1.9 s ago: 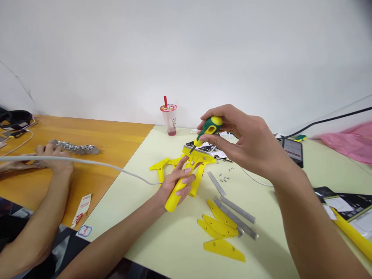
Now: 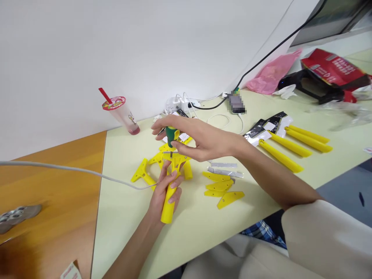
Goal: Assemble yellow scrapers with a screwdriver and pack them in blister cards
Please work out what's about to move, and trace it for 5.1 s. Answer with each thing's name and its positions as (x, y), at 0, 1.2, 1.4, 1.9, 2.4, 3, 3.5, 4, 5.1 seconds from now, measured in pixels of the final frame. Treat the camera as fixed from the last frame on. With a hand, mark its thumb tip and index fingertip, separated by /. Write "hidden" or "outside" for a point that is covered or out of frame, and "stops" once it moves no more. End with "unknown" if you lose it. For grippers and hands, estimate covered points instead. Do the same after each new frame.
yellow scraper with blade: (173, 182) (174, 189) (173, 190) (170, 186) (170, 186) (174, 187) (179, 191) (174, 188) (171, 188)
green and yellow screwdriver: (171, 137) (170, 173) (180, 169) (200, 171) (196, 172) (199, 168) (196, 169) (213, 183) (215, 164)
left hand: (176, 172)/(170, 157) (180, 179)/(173, 162) (179, 179)/(172, 160) (175, 177)/(166, 159) (175, 176)/(168, 158) (179, 177)/(172, 161) (184, 181)/(177, 165) (181, 179)/(173, 162) (176, 178)/(169, 162)
right hand: (174, 145)/(150, 136) (174, 162)/(152, 153) (173, 164)/(163, 152) (183, 157)/(171, 152) (176, 159)/(169, 154) (180, 160)/(169, 156) (180, 159)/(164, 156) (184, 164)/(176, 153) (188, 158)/(185, 141)

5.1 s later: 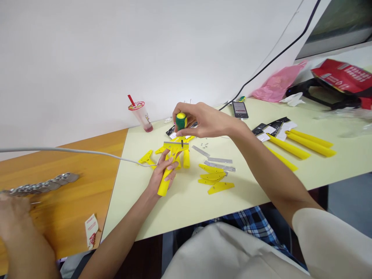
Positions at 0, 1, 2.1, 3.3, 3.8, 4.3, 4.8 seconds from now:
yellow scraper with blade: (169, 167) (168, 165) (166, 166) (165, 164) (164, 166) (164, 167) (160, 164)
green and yellow screwdriver: (181, 125) (182, 126) (182, 130) (180, 126) (177, 127) (175, 127) (192, 93)
left hand: (173, 159)/(170, 148) (171, 157)/(168, 146) (170, 157)/(166, 146) (168, 156)/(164, 147) (168, 157)/(164, 148) (167, 156)/(163, 150) (164, 151)/(158, 146)
right hand: (177, 136)/(177, 124) (175, 133)/(177, 128) (180, 136)/(178, 131) (176, 134)/(177, 129) (174, 136)/(172, 128) (174, 137)/(170, 127) (189, 88)/(189, 72)

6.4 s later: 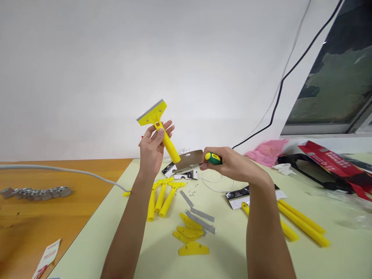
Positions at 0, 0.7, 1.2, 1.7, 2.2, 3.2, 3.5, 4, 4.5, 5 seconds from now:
yellow scraper with blade: (162, 133) (174, 147) (176, 151) (186, 162) (161, 168) (173, 193) (187, 199) (218, 198) (228, 191) (224, 192)
green and yellow screwdriver: (213, 159) (209, 156) (212, 163) (210, 155) (192, 187) (192, 233) (204, 239) (241, 241) (256, 247) (254, 246)
black and white packaging card: (189, 160) (185, 168) (189, 167) (181, 151) (159, 153) (168, 171) (175, 191) (208, 179) (218, 183) (210, 169)
left hand: (165, 128)/(163, 124) (172, 137)/(170, 138) (173, 139)/(172, 144) (183, 155)/(178, 155) (166, 158)/(153, 165) (159, 144)/(168, 166) (160, 160)/(178, 151) (186, 160)/(196, 171) (203, 155)/(214, 175) (186, 138)/(204, 156)
right hand: (206, 166)/(207, 167) (200, 161)/(204, 163) (202, 169)/(212, 172) (195, 157)/(201, 160) (172, 189)/(174, 178) (185, 217)/(171, 218) (188, 228)/(184, 221) (222, 218)/(226, 208) (234, 218)/(245, 216) (232, 219)/(242, 214)

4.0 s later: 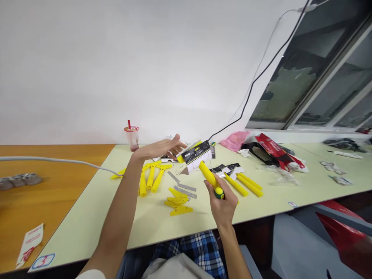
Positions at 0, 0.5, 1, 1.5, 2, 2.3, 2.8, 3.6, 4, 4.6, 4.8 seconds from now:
yellow scraper with blade: (205, 169) (220, 164) (214, 164) (217, 166) (201, 178) (201, 183) (209, 178) (228, 185) (223, 188) (220, 199) (219, 190)
green and yellow screwdriver: (219, 193) (228, 195) (227, 195) (231, 193) (217, 195) (218, 196) (231, 200) (240, 196) (235, 200) (231, 199) (215, 193)
black and white packaging card: (196, 157) (215, 157) (206, 148) (213, 159) (191, 173) (191, 180) (198, 165) (219, 175) (214, 178) (212, 185) (212, 174)
yellow scraper handle: (121, 174) (121, 174) (121, 174) (121, 174) (121, 174) (121, 174) (121, 174) (121, 174) (121, 174) (129, 180) (130, 176)
left hand: (184, 139)/(189, 149) (198, 134)/(203, 151) (184, 121)/(196, 137) (199, 145)/(199, 136) (197, 155)/(198, 156) (201, 169)/(207, 171) (189, 158)/(194, 162) (203, 172)/(210, 172) (191, 185)/(200, 180) (138, 178)/(130, 176) (134, 177)/(125, 171)
right hand: (207, 182)/(210, 175) (215, 181)/(222, 178) (214, 181)/(220, 177) (221, 181)/(228, 178) (205, 188)/(207, 183) (205, 188)/(206, 181) (215, 191)/(215, 182) (232, 192)/(235, 188) (228, 194)/(231, 191) (223, 193)/(225, 190) (210, 193)/(212, 188)

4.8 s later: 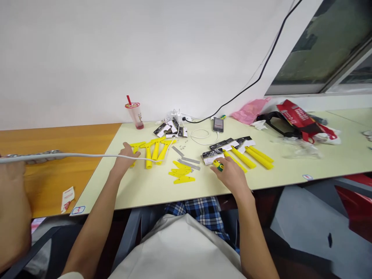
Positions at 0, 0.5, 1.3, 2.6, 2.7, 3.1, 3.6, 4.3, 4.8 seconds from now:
green and yellow screwdriver: (219, 166) (204, 149) (184, 150) (185, 142) (184, 142) (187, 140) (186, 166) (177, 123) (167, 127)
yellow scraper handle: (134, 151) (152, 132) (151, 143) (154, 151) (153, 152) (152, 154) (146, 149) (151, 148) (155, 144)
steel scraper blade: (178, 151) (178, 151) (177, 151) (169, 138) (168, 140) (165, 141) (144, 131) (151, 134) (157, 136)
yellow clamp plate: (181, 171) (181, 171) (181, 171) (181, 171) (181, 171) (181, 171) (178, 163) (169, 120) (160, 128)
left hand: (139, 153)/(131, 147) (158, 133)/(155, 130) (153, 134)/(157, 133) (170, 147)/(172, 147) (170, 144)/(173, 148) (163, 139)/(167, 145) (145, 128)/(148, 134) (152, 132)/(158, 137) (158, 135)/(160, 142)
right hand: (213, 166)/(216, 161) (200, 150)/(201, 145) (179, 153)/(183, 151) (170, 144)/(178, 146) (168, 145)/(177, 146) (173, 143)/(179, 144) (182, 170)/(182, 168) (170, 127)/(169, 128) (159, 134)/(169, 133)

